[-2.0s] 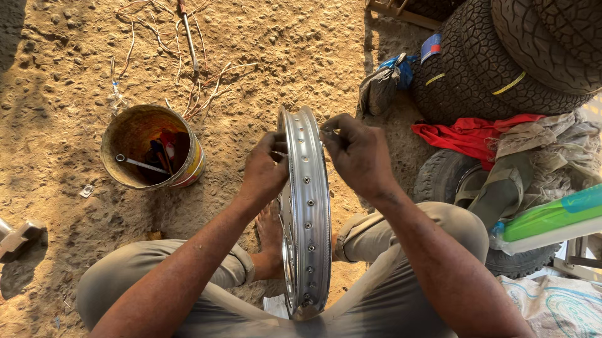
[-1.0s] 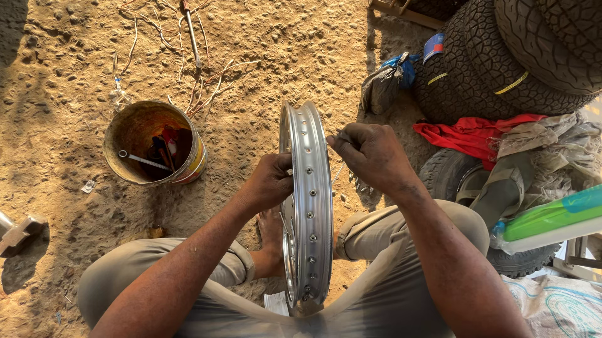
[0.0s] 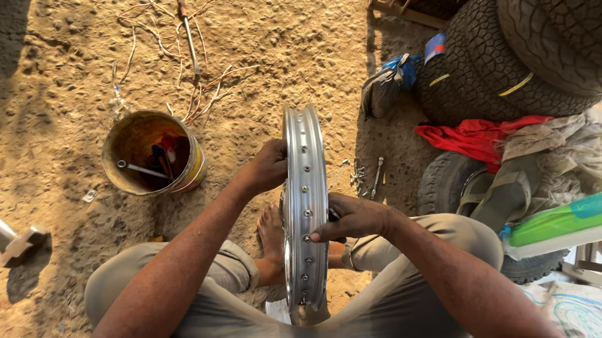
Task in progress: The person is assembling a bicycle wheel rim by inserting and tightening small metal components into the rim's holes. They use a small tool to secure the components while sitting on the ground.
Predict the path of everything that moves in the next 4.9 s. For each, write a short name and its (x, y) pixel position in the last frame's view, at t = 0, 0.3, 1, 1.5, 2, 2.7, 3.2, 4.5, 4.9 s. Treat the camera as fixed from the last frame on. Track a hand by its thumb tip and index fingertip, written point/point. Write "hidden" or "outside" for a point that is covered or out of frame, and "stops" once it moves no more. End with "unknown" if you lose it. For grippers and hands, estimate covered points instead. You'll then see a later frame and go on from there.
small metal spoke wrench: hidden (333, 220) (332, 222) (332, 222) (333, 222) (334, 220) hidden (318, 149) (319, 148)
right hand: (315, 237)/(308, 218) (315, 243)/(328, 231) (311, 243)/(321, 230) (314, 245)/(326, 231) (312, 245)/(327, 228) (314, 245)/(333, 227) (311, 162)/(319, 141) (311, 156)/(308, 146) (311, 155)/(312, 148)

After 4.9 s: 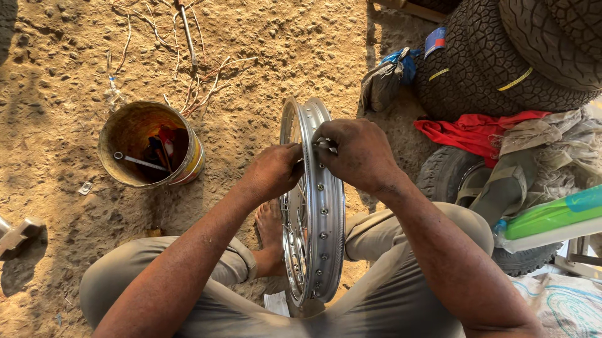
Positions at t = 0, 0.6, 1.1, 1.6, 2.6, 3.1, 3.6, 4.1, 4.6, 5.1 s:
silver spoked wheel rim: (313, 201) (314, 200) (314, 201) (313, 201) (315, 202) (326, 194) (321, 194) (317, 196) (317, 197) (316, 204)
small metal spoke wrench: (325, 143) (325, 142) (324, 146) (325, 147) (357, 126) (379, 127) (367, 120) (362, 136) (361, 136) (355, 139)
left hand: (303, 165)/(301, 159) (303, 169)/(299, 161) (304, 170)/(300, 160) (304, 172)/(302, 159) (284, 139)/(276, 124) (327, 179)/(337, 166) (330, 168)/(331, 169) (319, 175)/(329, 167) (324, 178)/(329, 173) (321, 167)/(317, 172)
right hand: (318, 150)/(318, 142) (317, 148)/(324, 141) (319, 151)/(320, 142) (319, 152)/(321, 142) (352, 128)/(357, 125) (390, 137)/(385, 136) (373, 129)/(369, 120) (358, 140)/(359, 129) (353, 139)/(357, 128) (343, 140)/(347, 121)

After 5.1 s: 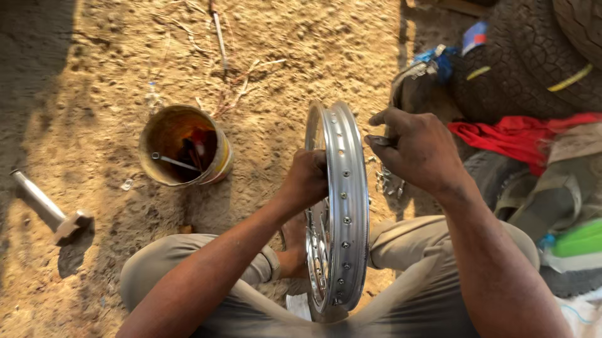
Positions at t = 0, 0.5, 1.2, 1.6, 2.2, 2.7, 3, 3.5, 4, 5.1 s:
silver spoked wheel rim: (337, 207) (336, 203) (335, 202) (336, 201) (338, 207) (341, 197) (339, 199) (334, 202) (330, 200) (335, 192)
small metal spoke wrench: (379, 141) (343, 166) (353, 166) (355, 164) (358, 168) (360, 159) (358, 161) (353, 165) hidden (394, 142)
left hand: (343, 168)/(339, 174) (344, 172)/(341, 172) (344, 174)/(342, 171) (345, 170)/(342, 164) (347, 175)/(345, 174) (345, 173)/(346, 171) (347, 174)/(346, 167) (343, 170)/(343, 165) (345, 173)/(349, 166) (307, 128)/(300, 131)
right hand: (367, 141)/(371, 122) (342, 172)/(343, 157) (344, 174)/(351, 162) (346, 174)/(353, 159) (346, 176)/(353, 162) (347, 169)/(357, 156) (348, 174)/(356, 159) (344, 175)/(351, 160) (344, 175)/(354, 166) (390, 154)/(396, 142)

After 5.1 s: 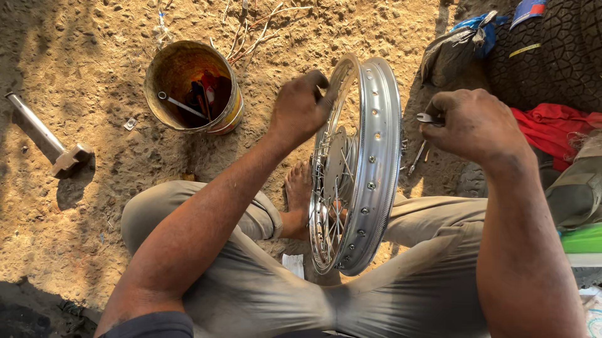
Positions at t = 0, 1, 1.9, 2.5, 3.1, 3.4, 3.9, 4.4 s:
silver spoked wheel rim: (356, 165) (358, 163) (348, 147) (348, 145) (348, 146) (351, 145) (349, 147) (346, 152)
small metal spoke wrench: (429, 118) (435, 110) (383, 132) (384, 131) (387, 121) (389, 116) (391, 108) (395, 106)
left hand: (336, 92)/(327, 94) (371, 168)/(383, 158) (365, 123)/(369, 117) (365, 123)/(367, 121) (369, 124)/(368, 119) (372, 121)/(369, 118) (371, 119)/(365, 118) (372, 127)/(377, 117)
right hand: (423, 131)/(431, 118) (423, 121)/(440, 108) (366, 145)/(381, 99) (365, 145)/(370, 106) (369, 118)/(377, 105) (373, 113)/(376, 101) (368, 119)/(374, 103) (368, 115)/(370, 105)

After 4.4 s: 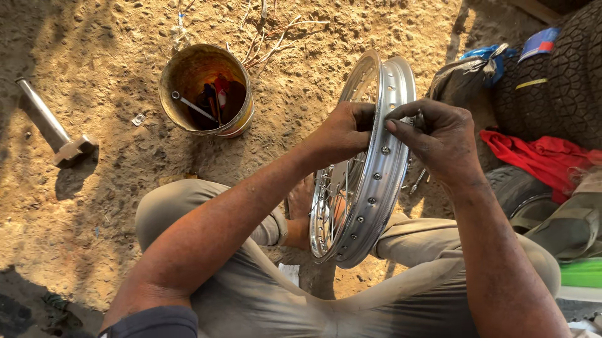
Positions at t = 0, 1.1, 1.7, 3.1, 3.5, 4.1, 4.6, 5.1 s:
left hand: (391, 138)/(396, 128) (385, 135)/(394, 124) (384, 136)/(388, 129) (385, 137)/(389, 134) (385, 136)/(387, 137) stops

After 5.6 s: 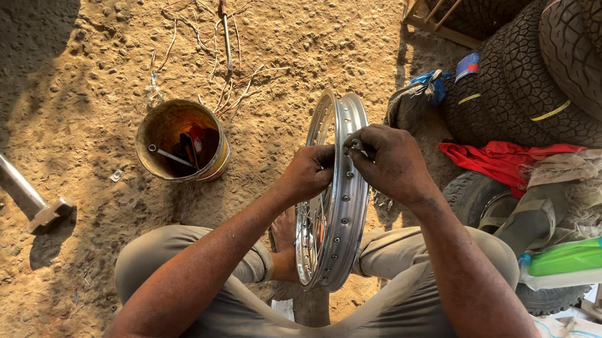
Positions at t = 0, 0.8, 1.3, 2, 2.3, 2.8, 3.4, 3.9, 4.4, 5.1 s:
silver spoked wheel rim: (333, 191) (334, 192) (337, 185) (338, 163) (338, 194) (335, 199) stops
small metal spoke wrench: (358, 146) hidden hidden hidden hidden (368, 157) (366, 160) (368, 160) stops
left hand: (345, 163)/(345, 166) (346, 170)/(347, 164) (356, 164)/(344, 174) (343, 154)/(346, 152) (339, 156)/(342, 165) (338, 166)/(344, 171) (340, 167)/(343, 157) (343, 168)/(348, 157) (344, 170)/(346, 163) (344, 169)/(346, 157)
right hand: (351, 153)/(352, 146) (355, 135)/(371, 143) (358, 127)/(367, 153) (351, 143)/(356, 167) (356, 146)/(354, 169) (347, 151)/(365, 163) (341, 170)/(346, 158) stops

